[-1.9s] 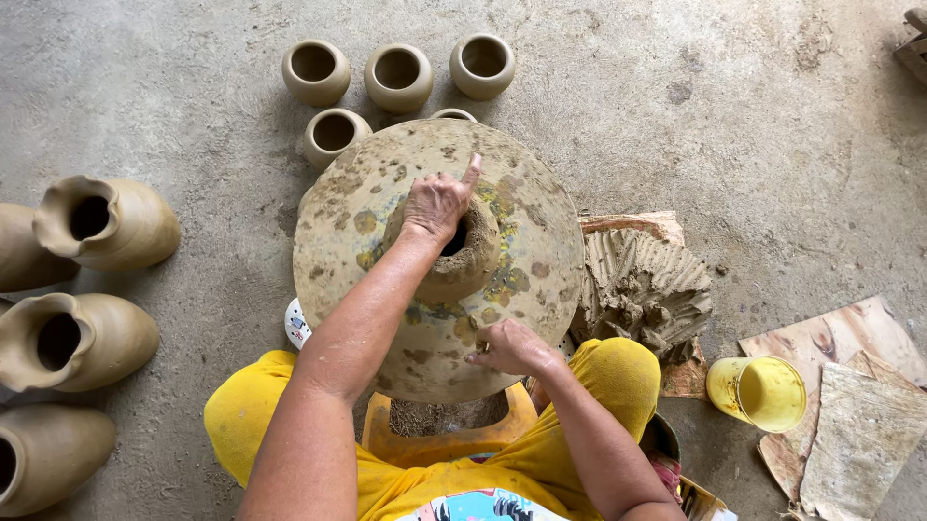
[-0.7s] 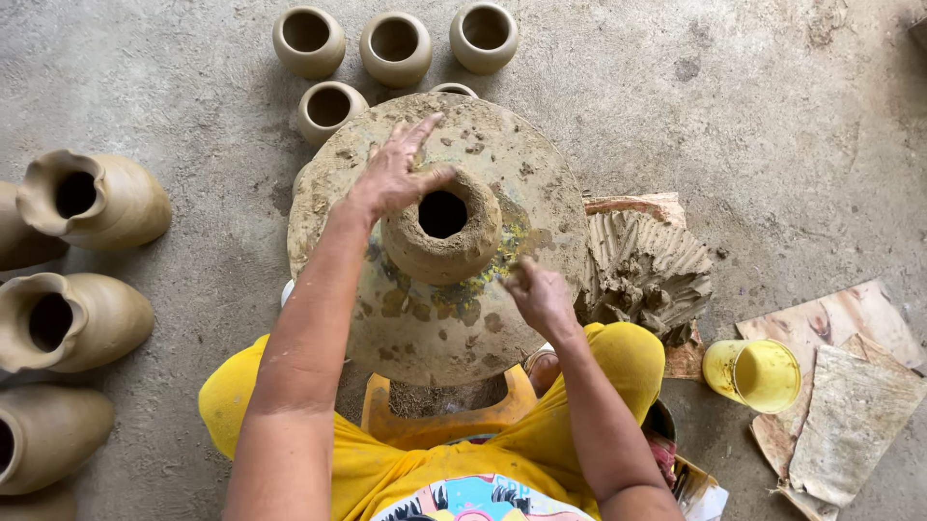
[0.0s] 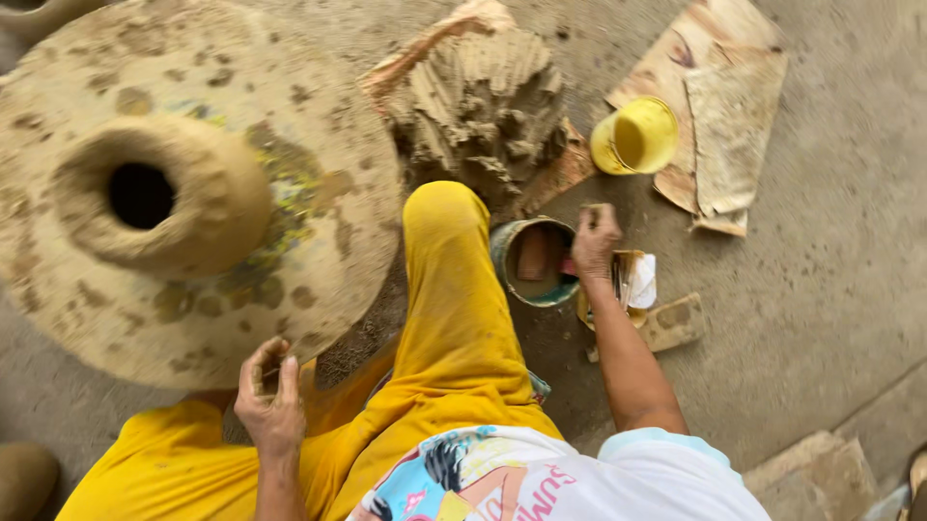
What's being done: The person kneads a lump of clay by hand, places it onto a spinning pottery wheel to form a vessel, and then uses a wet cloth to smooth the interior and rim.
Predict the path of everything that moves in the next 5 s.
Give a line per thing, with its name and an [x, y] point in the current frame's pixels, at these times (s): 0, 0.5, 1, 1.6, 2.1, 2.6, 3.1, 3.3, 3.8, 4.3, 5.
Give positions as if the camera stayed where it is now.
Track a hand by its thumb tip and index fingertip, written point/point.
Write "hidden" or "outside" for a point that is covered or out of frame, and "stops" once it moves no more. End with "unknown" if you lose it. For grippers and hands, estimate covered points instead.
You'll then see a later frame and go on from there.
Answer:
round clay-spattered pottery wheel: [188, 195] [188, 195] [188, 195] [401, 259] [339, 214] [336, 217] [331, 221] [331, 220] [350, 216] [325, 219] [343, 215]
wet clay vessel in progress: [162, 197] [162, 197] [162, 197] [317, 265] [297, 203] stops
left hand: [289, 357]/[274, 340] [336, 358]/[327, 340] [322, 305]/[276, 289] [275, 255]/[252, 255] [347, 331]/[353, 335] [457, 367]/[454, 351] [454, 373]/[451, 357] [450, 372]/[449, 358] [247, 247]/[187, 257] [293, 319]/[273, 335] [242, 290]/[219, 312]
right hand: [582, 208]/[584, 211] [522, 288]/[525, 281] [645, 318]/[642, 310] [347, 256]/[335, 196] [357, 149]/[323, 90] [356, 139]/[330, 82] [355, 135]/[329, 85] [354, 136]/[328, 83] [351, 135]/[331, 89] [359, 138]/[336, 88] [365, 138]/[346, 91]

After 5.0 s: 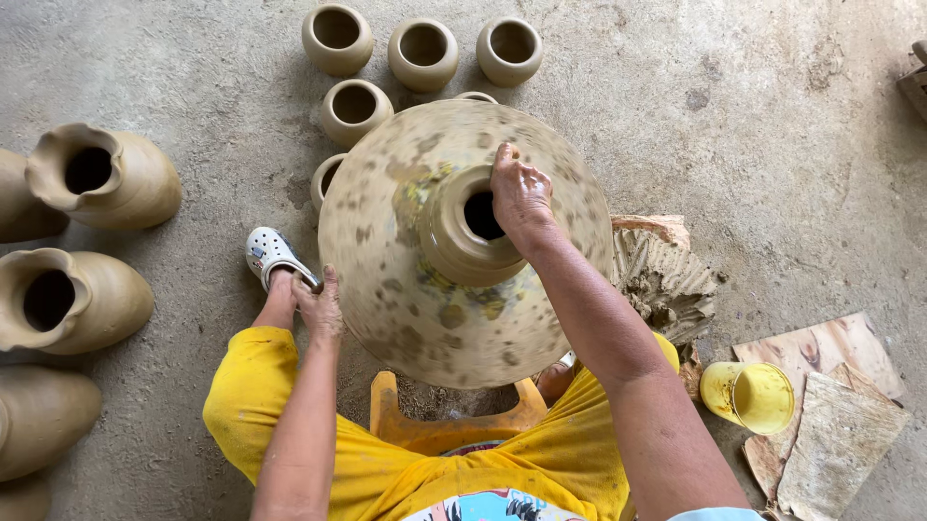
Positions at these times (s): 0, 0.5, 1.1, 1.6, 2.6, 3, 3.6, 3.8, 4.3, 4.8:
round clay-spattered pottery wheel: [465, 243] [465, 246] [467, 243] [464, 242] [464, 241] [462, 238] [460, 241] [461, 242] [465, 239] [454, 221]
wet clay vessel in progress: [475, 226] [475, 227] [475, 226] [473, 225] [473, 222] [473, 222] [474, 218] [474, 219] [478, 219] [462, 209]
left hand: [341, 273]/[296, 283] [330, 263]/[295, 268] [336, 263]/[290, 270] [357, 291]/[304, 296] [396, 342]/[360, 348] [323, 270]/[287, 280] [391, 362]/[372, 375] [393, 364]/[372, 376] [393, 364]/[370, 363] [361, 355]/[355, 335]
right hand: [511, 189]/[516, 148] [510, 189]/[513, 152] [509, 191]/[512, 154] [510, 192]/[514, 152] [506, 192]/[510, 151] [506, 192]/[511, 151] [508, 189]/[512, 148] [508, 190]/[514, 148] [508, 196]/[514, 136] [662, 357]/[672, 344]

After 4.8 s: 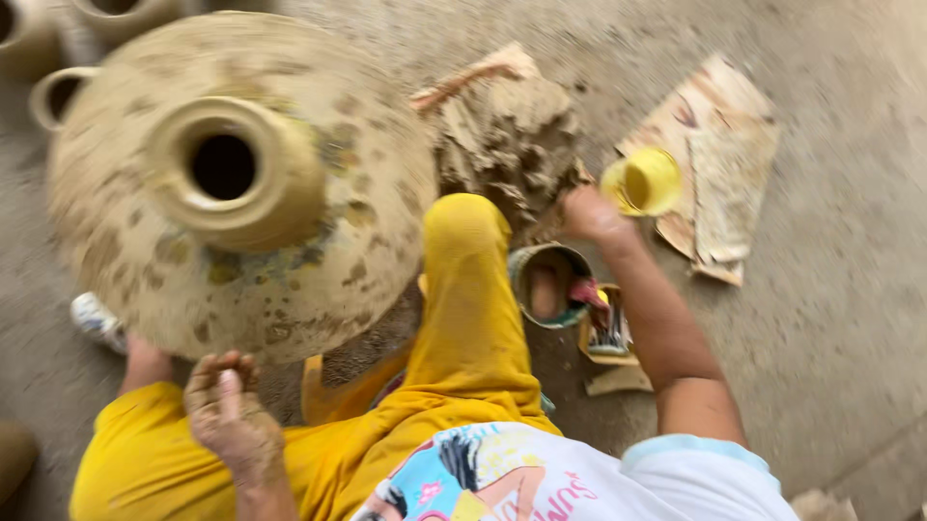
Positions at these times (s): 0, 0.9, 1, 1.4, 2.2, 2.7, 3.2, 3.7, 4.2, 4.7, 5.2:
round clay-spattered pottery wheel: [242, 188] [281, 197] [288, 198] [283, 198] [269, 183] [261, 184] [233, 193] [252, 192] [253, 196] [267, 209] [277, 194]
flat red shaping stick: [587, 294] [587, 294] [587, 294] [589, 302] [661, 293] [524, 298] hidden hidden hidden hidden [615, 296]
left hand: [232, 371]/[212, 357] [285, 335]/[276, 317] [278, 339]/[269, 322] [273, 343]/[266, 327] [256, 352]/[246, 332] [263, 355]/[248, 332] [261, 356]/[242, 333] [342, 360]/[317, 326] [349, 366]/[322, 327] [376, 353]/[362, 304] [576, 306]/[592, 281]
right hand: [560, 207]/[565, 190] [526, 340]/[543, 312] [530, 360]/[548, 333] [614, 292]/[600, 285] [650, 286]/[670, 264] [501, 288]/[504, 291] [507, 262]/[509, 267] [508, 263]/[512, 275] [506, 267]/[509, 281] [572, 252]/[565, 270] [573, 290]/[572, 264]

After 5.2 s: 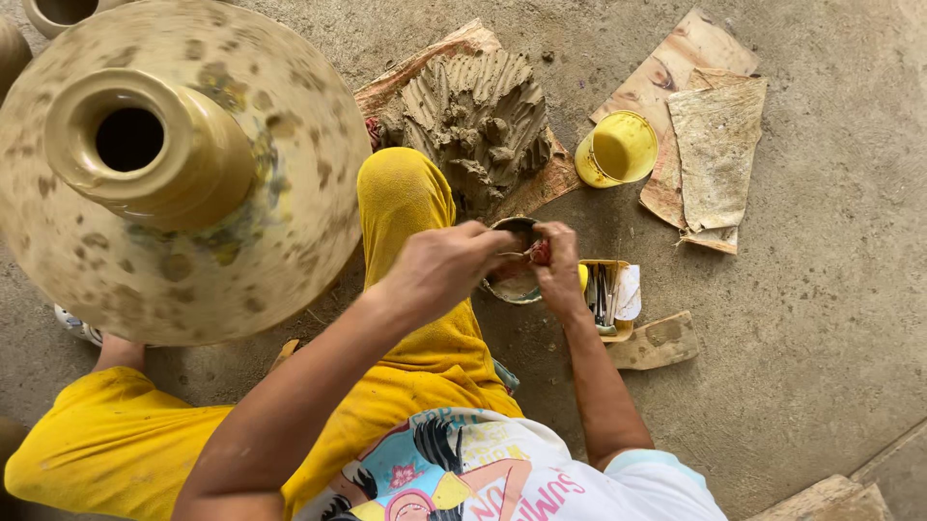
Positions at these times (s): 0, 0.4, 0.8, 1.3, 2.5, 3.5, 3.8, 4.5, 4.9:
round clay-spattered pottery wheel: [177, 171] [170, 179] [177, 179] [162, 174] [246, 182] [274, 190] [278, 186] [245, 183] [260, 188]
wet clay vessel in progress: [149, 149] [149, 149] [149, 149] [149, 149] [149, 149] [186, 160] [200, 160] stops
flat red shaping stick: [540, 253] [588, 274] [597, 246] [585, 215] outside [205, 63] stops
left hand: [500, 265]/[512, 239] [577, 271]/[591, 258] [604, 253]/[605, 238] [657, 146]/[653, 141] [177, 314]/[153, 321] [152, 245]/[82, 259] [172, 269]/[171, 274] [121, 275]/[121, 296] [148, 299]/[138, 317]
right hand: [536, 271]/[530, 243] [553, 278]/[581, 274] [539, 284]/[536, 279] [521, 280]/[513, 263] outside [234, 144]/[200, 75] [237, 125]/[217, 88] [231, 127]/[216, 78] [235, 125]/[222, 81]

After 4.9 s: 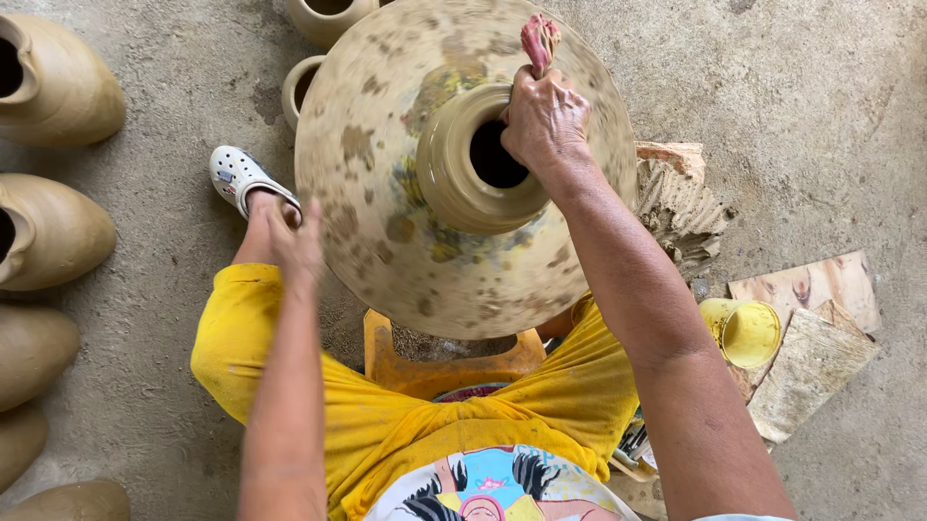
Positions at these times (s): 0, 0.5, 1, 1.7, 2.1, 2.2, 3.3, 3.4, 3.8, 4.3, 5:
round clay-spattered pottery wheel: [465, 166] [467, 165] [471, 168] [470, 181] [469, 186] [470, 188] [468, 179] [470, 179] [464, 179] stops
left hand: [317, 204]/[281, 200] [400, 290]/[355, 290] [369, 270]/[350, 282] [500, 359]/[485, 344] [504, 368]/[486, 351] [505, 369]/[485, 349] [371, 267]/[337, 263] [368, 262]/[326, 255] [342, 238]/[312, 236] [312, 153]/[303, 149] [285, 177]/[272, 174]
right hand: [516, 128]/[538, 86] [512, 122]/[529, 98] [513, 123]/[532, 93] [511, 122]/[528, 105] stops

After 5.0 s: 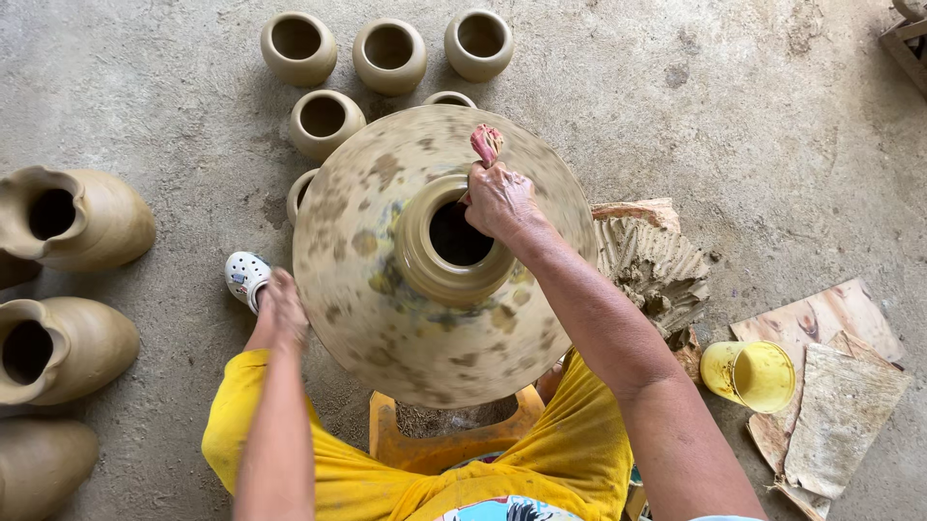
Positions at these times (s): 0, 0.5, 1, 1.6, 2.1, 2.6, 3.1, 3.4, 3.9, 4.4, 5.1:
left hand: [282, 272]/[272, 271] [287, 260]/[260, 260] [464, 393]/[458, 391] [492, 429]/[481, 427] [455, 399]/[457, 374] [359, 330]/[328, 331] [324, 331]/[318, 325] [276, 253]/[261, 251] [350, 333]/[307, 342] [374, 359]/[369, 355] [488, 432]/[476, 415]

